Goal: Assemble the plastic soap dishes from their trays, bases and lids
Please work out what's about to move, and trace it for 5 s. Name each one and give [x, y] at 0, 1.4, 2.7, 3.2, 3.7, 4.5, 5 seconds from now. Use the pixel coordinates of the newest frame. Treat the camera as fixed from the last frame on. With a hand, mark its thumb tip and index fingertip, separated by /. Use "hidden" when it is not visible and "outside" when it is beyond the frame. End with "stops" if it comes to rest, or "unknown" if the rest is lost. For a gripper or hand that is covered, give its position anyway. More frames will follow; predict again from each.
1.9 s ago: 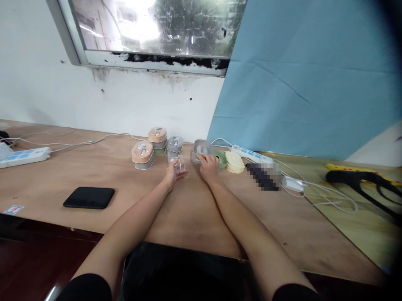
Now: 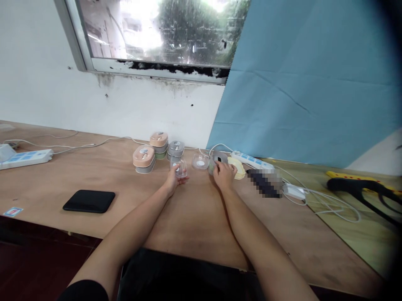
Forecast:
clear soap dish lid: [180, 170] [182, 165] [200, 162] [201, 158] stops
clear soap dish lid: [143, 153] [143, 153] [143, 153] [143, 153] [145, 152] [184, 168] [181, 170]
peach soap dish tray: [144, 158] [144, 158] [144, 158] [144, 158] [146, 155] [183, 171] [176, 171]
left hand: [178, 165]/[183, 166] [176, 162]/[185, 166] [186, 166]/[186, 169] [190, 175]/[188, 168] [157, 158]/[137, 147] [181, 166]/[163, 154] [181, 166]/[176, 158]
right hand: [217, 167]/[215, 162] [186, 180]/[183, 171] [198, 169]/[197, 164] [197, 171]/[197, 164] [192, 175]/[190, 169] [197, 174]/[194, 160] [183, 186]/[184, 165]

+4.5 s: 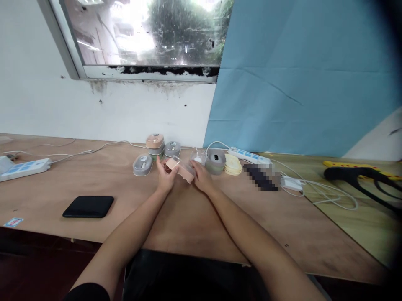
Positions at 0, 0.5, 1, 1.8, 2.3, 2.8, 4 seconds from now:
clear soap dish lid: [180, 168] [177, 170] [190, 159] [198, 156] stops
peach soap dish tray: [180, 171] [173, 171] [173, 171] [175, 172] [174, 172] [177, 165] [185, 158]
left hand: [177, 166]/[159, 155] [177, 165]/[173, 159] [173, 164]/[175, 162] [177, 165]/[177, 162] [171, 162]/[175, 163] [172, 162]/[175, 163] [168, 161]/[168, 160]
right hand: [194, 172]/[190, 159] [180, 186]/[181, 165] [200, 161]/[194, 166] [192, 170]/[196, 158] [175, 190]/[177, 167] [182, 179]/[183, 163] [188, 173]/[188, 171]

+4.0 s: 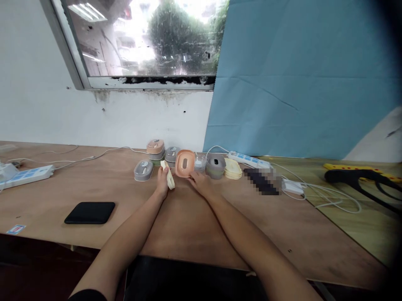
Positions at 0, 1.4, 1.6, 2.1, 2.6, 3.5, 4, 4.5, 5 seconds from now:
peach soap dish tray: [185, 163] [217, 159] stops
cream soap dish base: [168, 175] [170, 175] [171, 176] [171, 176] [172, 176] [181, 165] [248, 157] [237, 162] [234, 162]
gray soap dish tray: [144, 171] [144, 171] [144, 171] [144, 171] [144, 171] [144, 171] [146, 168] [146, 169] [152, 169]
left hand: [168, 166]/[168, 166] [171, 168]/[171, 167] [171, 168]/[172, 167] [173, 168]/[172, 167] [172, 168]/[173, 167] [182, 176]/[168, 159] [146, 165]/[139, 161] [154, 173]/[138, 166] [158, 176]/[144, 167]
right hand: [188, 178]/[188, 176] [223, 165]/[225, 160] [221, 166]/[225, 159] [218, 166]/[226, 157] [221, 165]/[225, 160] [191, 174]/[193, 175] [252, 168]/[252, 167] [245, 168]/[246, 167] [240, 169]/[242, 167]

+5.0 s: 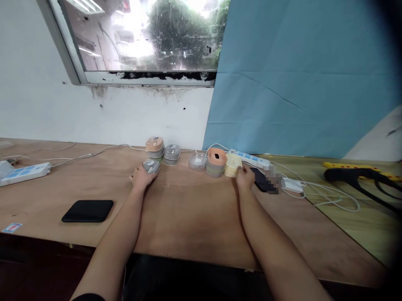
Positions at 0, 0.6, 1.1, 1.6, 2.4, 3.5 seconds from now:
clear soap dish lid: [151, 165] [158, 167] [171, 172] [173, 160] [189, 156] [196, 159]
gray soap dish tray: [151, 167] [159, 170] [171, 175] [175, 179] [177, 178] [177, 177]
left hand: [157, 174]/[143, 164] [162, 176]/[150, 165] [172, 184]/[166, 167] [169, 166]/[170, 162] [175, 170]/[173, 169] [182, 185]/[173, 171]
right hand: [240, 167]/[241, 165] [234, 166]/[238, 163] [238, 164]/[247, 158] [180, 187]/[178, 177] [194, 168]/[189, 162] [192, 171]/[192, 160]

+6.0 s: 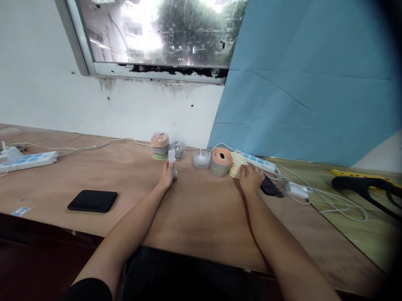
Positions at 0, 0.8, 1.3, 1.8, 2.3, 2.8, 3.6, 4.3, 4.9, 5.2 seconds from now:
gray soap dish tray: [173, 164] [178, 161] [228, 148] [225, 152] stops
clear soap dish lid: [177, 146] [177, 146] [177, 146] [177, 146] [177, 146] [177, 146] [177, 146] [177, 146] [178, 146] [184, 155]
gray soap dish tray with cream base: [178, 150] [178, 150] [178, 150] [178, 150] [178, 150] [178, 150] [178, 150] [178, 150] [180, 150] [186, 159]
left hand: [171, 161]/[174, 163] [164, 159]/[184, 163] [167, 160]/[184, 165] [167, 160]/[184, 165] [167, 160]/[184, 166] [167, 160]/[185, 166] [167, 160]/[184, 166] [176, 163]/[185, 167] [185, 163]/[183, 148] [189, 165]/[187, 154]
right hand: [244, 168]/[243, 166] [189, 177]/[182, 173] [227, 162]/[227, 157] [228, 161]/[228, 155] [222, 161]/[226, 155] [227, 162]/[226, 155] [222, 162]/[230, 155] [215, 166]/[221, 158] [187, 185]/[183, 178] [188, 184]/[185, 176]

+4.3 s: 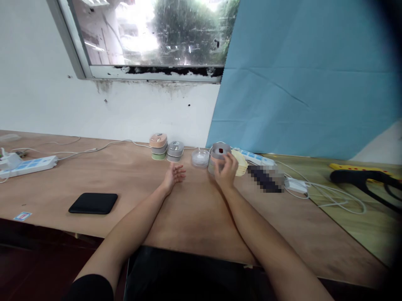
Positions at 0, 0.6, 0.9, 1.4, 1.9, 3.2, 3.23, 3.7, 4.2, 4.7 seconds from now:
clear soap dish lid: [175, 146] [176, 146] [182, 154] [183, 156] [181, 166] [197, 159] [198, 158] [201, 154] stops
gray soap dish tray with cream base: [175, 150] [178, 150] [184, 158] [184, 161] [181, 170] [187, 188] stops
left hand: [174, 162]/[183, 166] [184, 162]/[181, 148] [187, 165]/[186, 154] [186, 169]/[180, 156] [180, 177]/[174, 161] [193, 174]/[191, 160] [194, 173]/[192, 160] [199, 156]/[195, 151] [198, 161]/[195, 153] [183, 170]/[181, 164]
right hand: [213, 164]/[219, 156] [186, 184]/[182, 177] [187, 183]/[184, 175] [190, 179]/[187, 172] [191, 175]/[191, 165] [203, 164]/[206, 158] [203, 164]/[205, 158] [189, 178]/[188, 175] [190, 176]/[189, 175] [185, 188]/[184, 174]

